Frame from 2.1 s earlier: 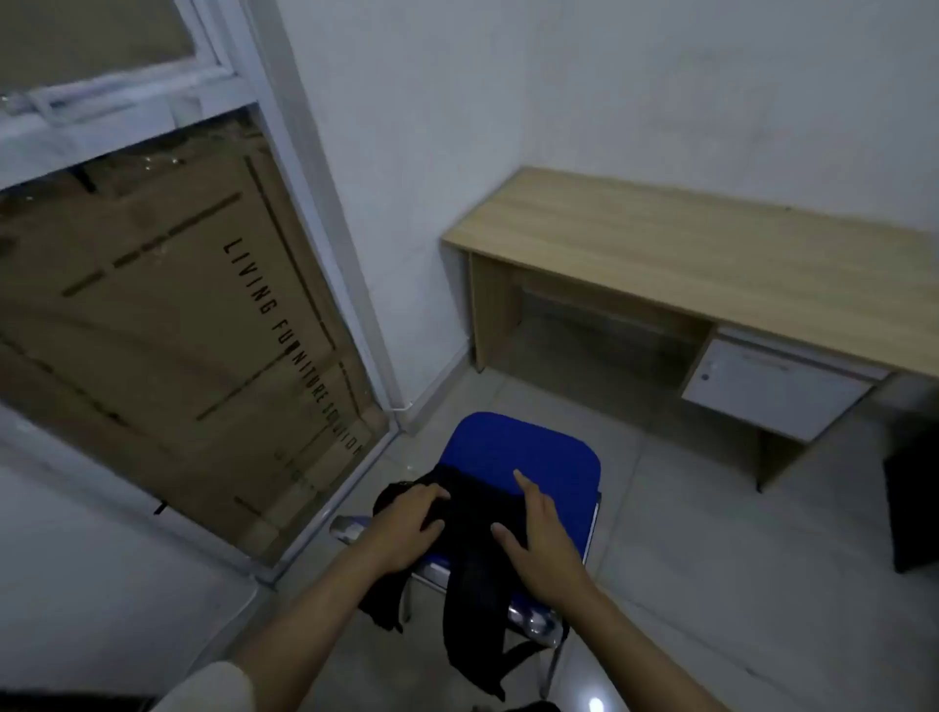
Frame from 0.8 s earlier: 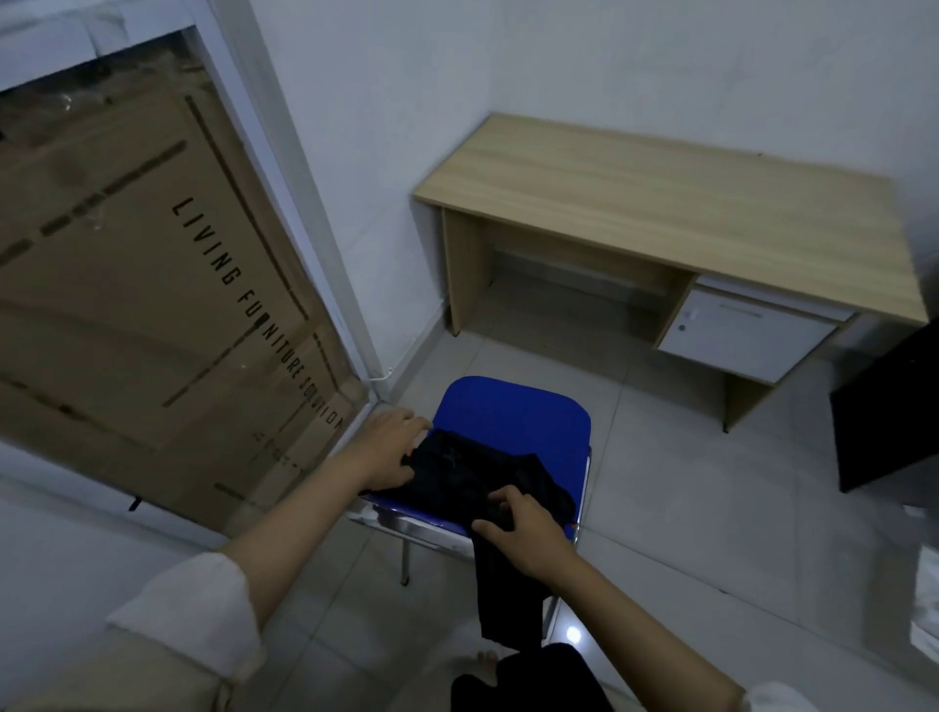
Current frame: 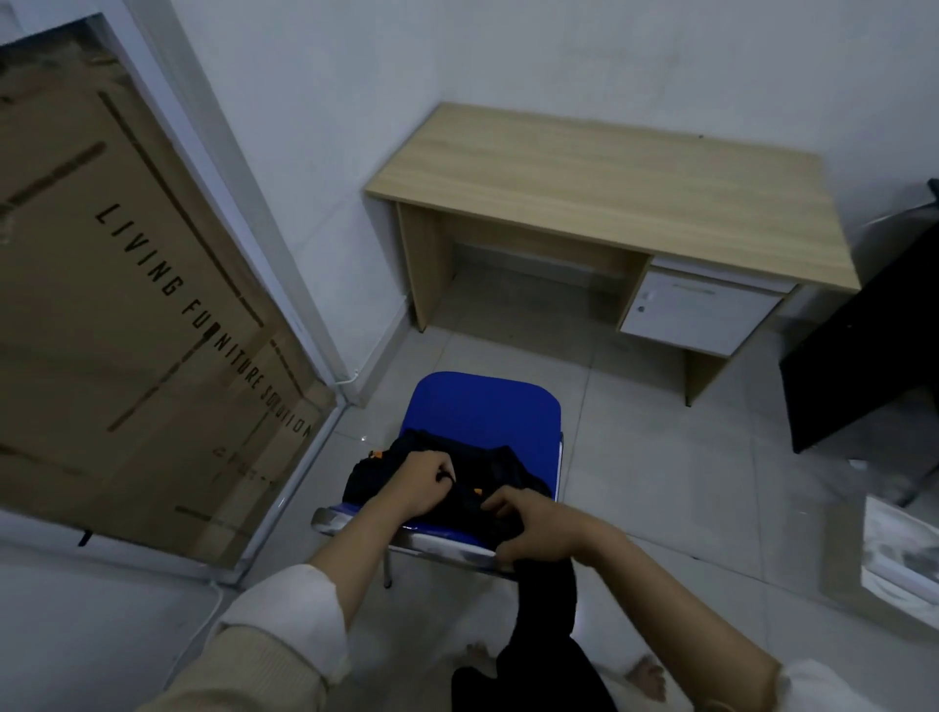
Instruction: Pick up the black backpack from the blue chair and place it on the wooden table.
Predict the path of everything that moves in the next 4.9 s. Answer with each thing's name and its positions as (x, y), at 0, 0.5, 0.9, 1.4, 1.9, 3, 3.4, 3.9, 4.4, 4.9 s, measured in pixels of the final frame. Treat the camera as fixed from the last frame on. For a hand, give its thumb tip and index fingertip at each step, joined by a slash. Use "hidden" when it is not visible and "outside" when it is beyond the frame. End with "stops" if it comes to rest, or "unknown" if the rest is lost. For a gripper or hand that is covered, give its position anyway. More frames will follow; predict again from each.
black backpack: (461, 490) (461, 495) (480, 473) (537, 396) (687, 313) (765, 120) (769, 121) (753, 139) (728, 138) (728, 118)
left hand: (443, 479)/(450, 485) (452, 455)/(455, 460) (486, 386)/(496, 383) (551, 253)/(563, 247) (725, 135)/(741, 126) outside (813, 8)/outside (770, 76)/(761, 69) (718, 68)/(739, 42) (713, 43)/(727, 36)
right hand: (496, 554)/(483, 504) (528, 461)/(530, 415) (545, 450)/(546, 412) (597, 372)/(600, 331) (767, 261)/(785, 208) (826, 11)/outside outside outside/(824, 4) (820, 78)/(839, 85) (800, 93)/(795, 118)

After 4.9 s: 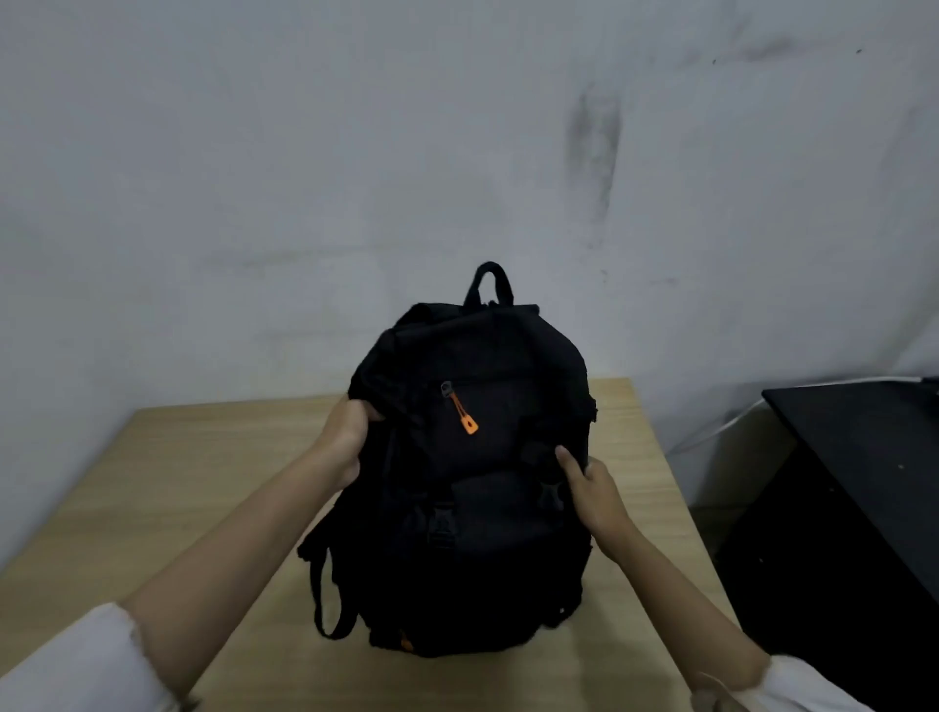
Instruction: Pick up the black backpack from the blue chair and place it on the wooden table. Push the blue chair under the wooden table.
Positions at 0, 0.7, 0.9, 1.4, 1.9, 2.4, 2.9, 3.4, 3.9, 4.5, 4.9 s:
black backpack: (469, 482) (521, 481) (527, 471) (521, 463) (524, 466) stops
left hand: (379, 423)/(395, 412) (442, 396)/(446, 393) (443, 387)/(449, 374) (522, 507)/(517, 456) (505, 515)/(493, 492) (501, 580)/(488, 538) outside outside unknown
right hand: (556, 446)/(563, 486) (579, 404)/(579, 432) (576, 390)/(580, 403) (530, 463)/(540, 430) (544, 492)/(546, 459) (525, 564)/(528, 521) outside outside unknown

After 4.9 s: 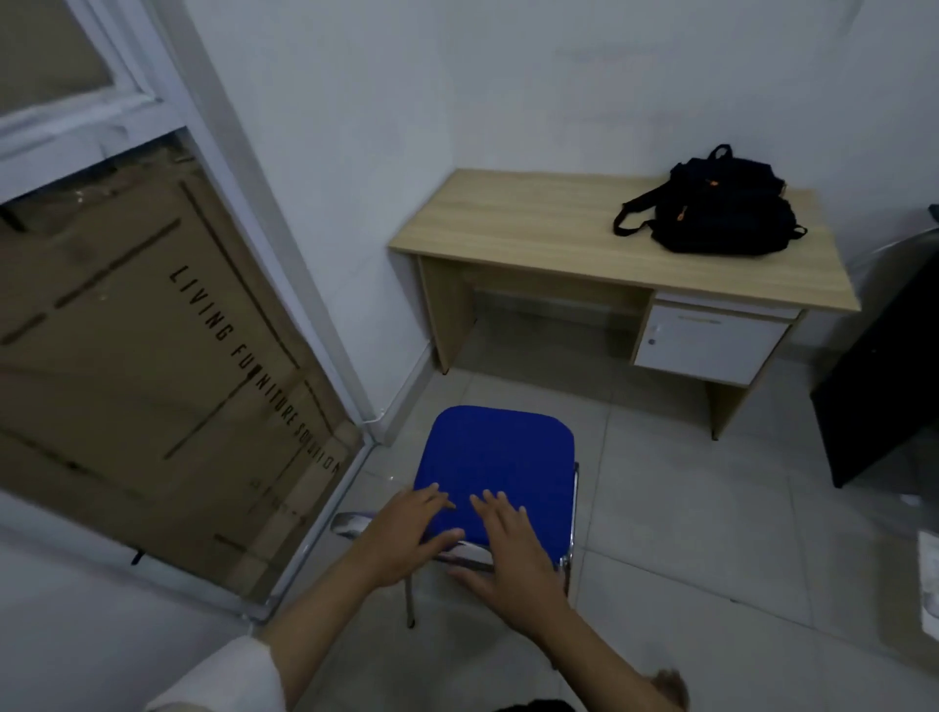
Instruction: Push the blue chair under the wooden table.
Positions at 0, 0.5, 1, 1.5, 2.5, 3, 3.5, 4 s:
blue chair with chrome frame: (491, 484) (464, 482) (475, 436) (511, 352) (530, 258) (538, 256) (547, 256) (548, 256)
left hand: (464, 530)/(454, 504) (414, 531)/(432, 516) (429, 479)/(439, 474) (471, 377)/(481, 374) (504, 269)/(509, 262) (511, 256)/(519, 249) (511, 263)/(521, 253) (530, 253)/(534, 247)
right hand: (444, 564)/(473, 489) (481, 542)/(472, 527) (493, 488)/(487, 482) (530, 386)/(521, 384) (553, 273)/(547, 269) (567, 271)/(558, 261) (566, 266)/(563, 258) (562, 266)/(559, 249)

